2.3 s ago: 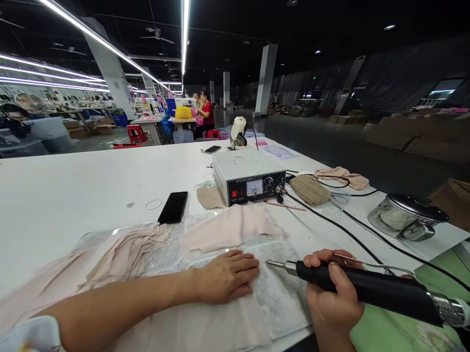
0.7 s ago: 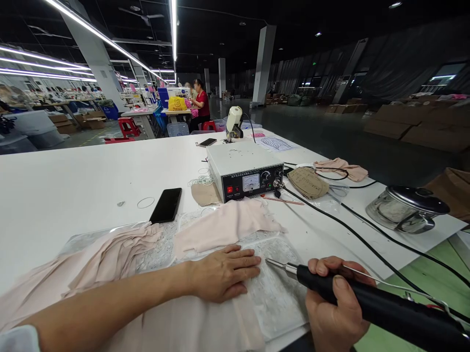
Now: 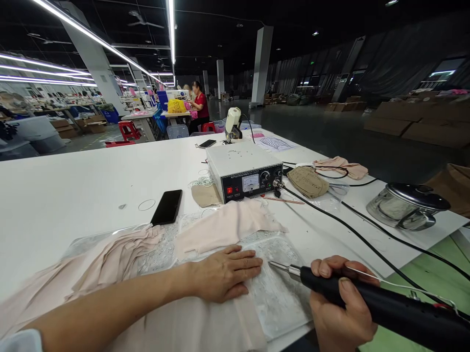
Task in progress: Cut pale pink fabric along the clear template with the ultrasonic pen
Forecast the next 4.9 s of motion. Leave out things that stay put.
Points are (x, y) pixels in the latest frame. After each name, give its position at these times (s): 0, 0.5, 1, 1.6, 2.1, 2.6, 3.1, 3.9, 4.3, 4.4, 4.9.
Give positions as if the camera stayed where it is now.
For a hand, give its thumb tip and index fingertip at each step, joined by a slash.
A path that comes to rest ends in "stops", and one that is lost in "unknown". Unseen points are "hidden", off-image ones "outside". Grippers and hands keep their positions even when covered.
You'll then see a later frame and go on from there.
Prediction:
black ultrasonic cutting pen: (371, 303) (368, 299) (364, 295) (362, 288) (355, 280) (354, 276) (365, 283) (360, 279) stops
pale pink fabric piece: (206, 317) (207, 316) (207, 316) (208, 316) (208, 315) (208, 315) (206, 315) (202, 325) stops
left hand: (248, 293)/(263, 274) (249, 294)/(265, 276) (249, 294)/(264, 276) (249, 294)/(263, 275) (250, 294)/(263, 275) (249, 293)/(264, 276) (248, 295)/(261, 276) (244, 298)/(255, 289) (244, 300)/(257, 285) (245, 300)/(256, 288) (244, 300)/(257, 292)
right hand: (343, 278)/(349, 268) (340, 276)/(348, 268) (339, 276)/(344, 268) (329, 266)/(336, 263) (321, 259)/(329, 255) (319, 257)/(328, 255) (323, 260)/(332, 257) (324, 258)/(331, 255) stops

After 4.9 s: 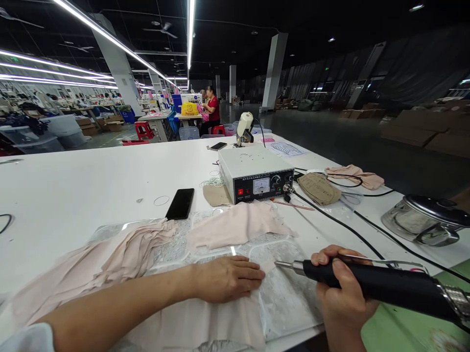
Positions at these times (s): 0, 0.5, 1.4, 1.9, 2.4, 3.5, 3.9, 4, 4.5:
black ultrasonic cutting pen: (372, 283) (365, 282) (369, 286) (369, 287) (365, 285) (376, 287) (386, 299) (386, 297) (414, 320)
pale pink fabric piece: (211, 314) (212, 316) (213, 316) (212, 316) (212, 316) (239, 312) (224, 284) (225, 279) (227, 274)
left hand: (253, 295)/(266, 290) (253, 293)/(263, 287) (254, 292)/(263, 288) (254, 292)/(262, 288) (253, 290)/(261, 289) (251, 333)/(257, 312) (244, 315)/(250, 301) (245, 318)/(250, 303) (259, 305)/(267, 293)
right hand: (333, 259)/(343, 258) (321, 259)/(330, 257) (328, 264)/(336, 262) (324, 263)/(332, 263) (323, 263)/(331, 262) (330, 263)/(339, 260) (347, 273)/(353, 268) (346, 273)/(352, 266) (359, 290)/(368, 283)

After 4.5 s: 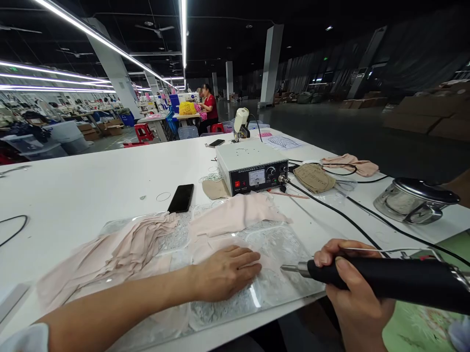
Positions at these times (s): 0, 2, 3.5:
black ultrasonic cutting pen: (378, 277) (374, 300) (372, 296)
left hand: (253, 281)/(261, 271) (261, 291)/(267, 271) (256, 303)/(266, 275)
right hand: (336, 257)/(344, 252) (338, 275)/(350, 271) (326, 270)/(333, 266)

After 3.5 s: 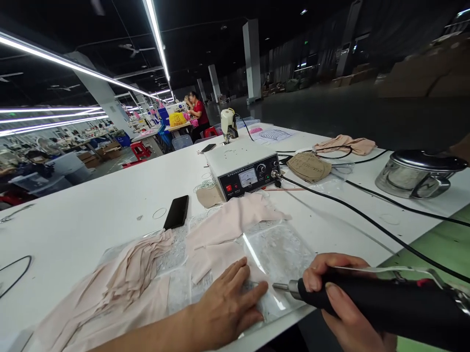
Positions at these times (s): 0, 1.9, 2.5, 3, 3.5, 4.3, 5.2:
black ultrasonic cutting pen: (375, 301) (356, 308) (353, 305) (335, 289) (320, 284) (305, 273) (302, 263)
left hand: (261, 316)/(267, 283) (271, 341)/(267, 286) (272, 343)/(267, 286) (274, 343)/(269, 287) (276, 350)/(269, 287) stops
right hand: (322, 275)/(330, 270) (328, 293)/(339, 287) (329, 287)/(335, 277) (322, 271)/(321, 266) (305, 273)/(317, 269) (289, 258)/(302, 258) (281, 252)/(293, 247)

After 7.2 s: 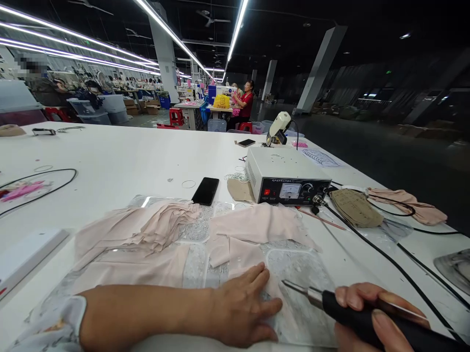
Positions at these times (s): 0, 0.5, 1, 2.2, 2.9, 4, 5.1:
black ultrasonic cutting pen: (380, 327) outside outside outside outside outside outside
pale pink fabric piece: (245, 260) (251, 278) (268, 275) (248, 292) (247, 294) (242, 293) (241, 290)
left hand: (277, 340)/(280, 301) (261, 273)/(264, 273) (258, 273)/(267, 264) (288, 298)/(290, 300) (290, 299)/(290, 300) (282, 303)/(286, 316) (281, 300)/(289, 316)
right hand: (365, 305)/(376, 307) (381, 348)/(393, 351) outside outside outside outside outside

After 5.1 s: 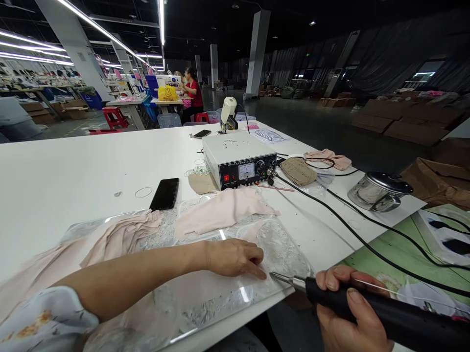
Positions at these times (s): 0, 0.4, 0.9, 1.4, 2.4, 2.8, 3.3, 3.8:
black ultrasonic cutting pen: (372, 310) (371, 304) (371, 302) (386, 313) (385, 318) (374, 309) (359, 294) (354, 290)
pale pink fabric piece: (219, 280) (218, 280) (219, 279) (222, 272) (231, 254) stops
left hand: (253, 271)/(262, 281) (253, 271)/(263, 280) (254, 271)/(264, 278) (258, 268)/(262, 270) stops
right hand: (350, 291)/(355, 283) (344, 283)/(350, 277) (338, 281)/(346, 278) (340, 282)/(347, 279) (347, 287)/(353, 285) (339, 285)/(349, 285) (336, 273)/(346, 270) (322, 266)/(332, 266)

